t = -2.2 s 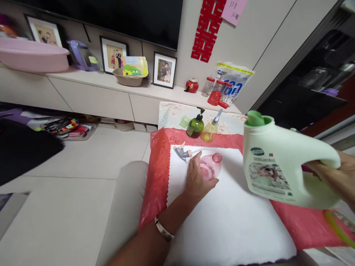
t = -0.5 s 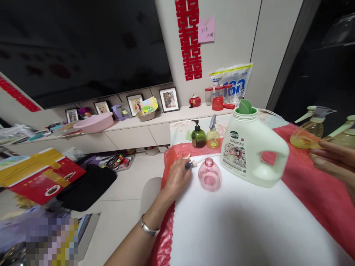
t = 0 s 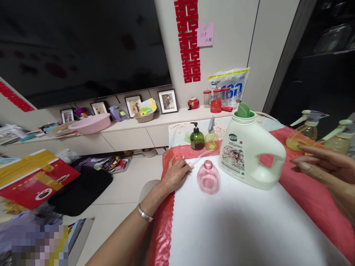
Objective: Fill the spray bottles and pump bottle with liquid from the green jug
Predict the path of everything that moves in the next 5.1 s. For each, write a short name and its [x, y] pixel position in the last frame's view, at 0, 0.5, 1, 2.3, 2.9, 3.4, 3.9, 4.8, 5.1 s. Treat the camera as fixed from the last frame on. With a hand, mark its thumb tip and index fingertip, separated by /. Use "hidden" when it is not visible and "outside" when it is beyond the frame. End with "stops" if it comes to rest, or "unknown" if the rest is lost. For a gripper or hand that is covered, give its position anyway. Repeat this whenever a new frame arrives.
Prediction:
grey and pink spray head: [187, 166] [170, 167] [150, 155] [210, 152] [199, 149] [200, 153] [200, 153] [197, 144] [197, 141]
left hand: [184, 174]/[192, 173] [166, 161]/[169, 159] [154, 152]/[156, 150] [213, 157]/[215, 157] [205, 151]/[202, 148] [188, 155]/[186, 152] [211, 166]/[204, 155] unknown
right hand: [298, 168]/[306, 149] [216, 184]/[219, 158] [222, 182]/[220, 166] [219, 184]/[215, 170] [219, 185]/[215, 170] [219, 185]/[215, 170] [218, 187]/[215, 169] [219, 190]/[214, 169] [214, 191]/[219, 161]

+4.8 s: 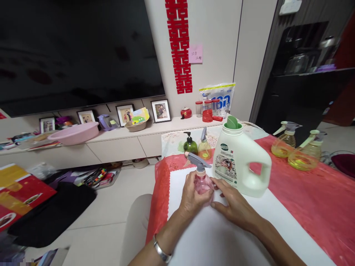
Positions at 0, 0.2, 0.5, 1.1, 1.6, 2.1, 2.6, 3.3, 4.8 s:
pink clear spray bottle: [204, 186] [204, 185] [213, 187] [210, 195] [210, 198] [204, 201] [205, 199] [203, 207] [205, 195]
grey and pink spray head: [191, 154] [190, 152] [197, 152] [176, 166] [175, 167] [169, 168] [170, 162] [173, 163] [191, 159]
right hand: [214, 201]/[208, 179] [209, 202]/[213, 171] [210, 199]/[225, 168] [208, 205]/[212, 175] [210, 209]/[215, 182] [216, 186]/[209, 180] [217, 187]/[201, 187] [215, 221]/[200, 182] [204, 216]/[210, 172]

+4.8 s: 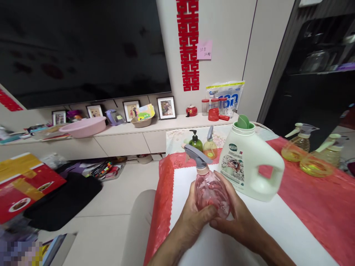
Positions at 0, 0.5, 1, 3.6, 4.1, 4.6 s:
pink clear spray bottle: [212, 195] [225, 201] [233, 209] outside stops
grey and pink spray head: [198, 157] [229, 176] [230, 185] outside stops
left hand: [218, 204]/[211, 176] [236, 214]/[209, 183] [229, 222]/[200, 186] unknown
right hand: [210, 217]/[217, 172] [230, 200]/[227, 181] [208, 222]/[219, 174] outside [313, 170]/[311, 167] [277, 175]/[275, 160]

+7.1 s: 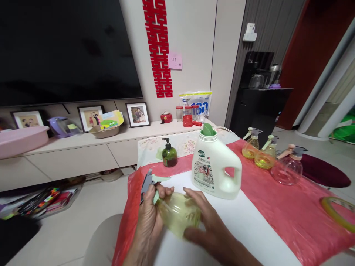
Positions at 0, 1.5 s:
yellow clear spray bottle: [180, 215] [221, 197]
grey and green spray head: [149, 185] [157, 187]
left hand: [155, 182]/[160, 196] [160, 182]/[160, 183]
right hand: [182, 236]/[182, 191] [216, 209]/[215, 177]

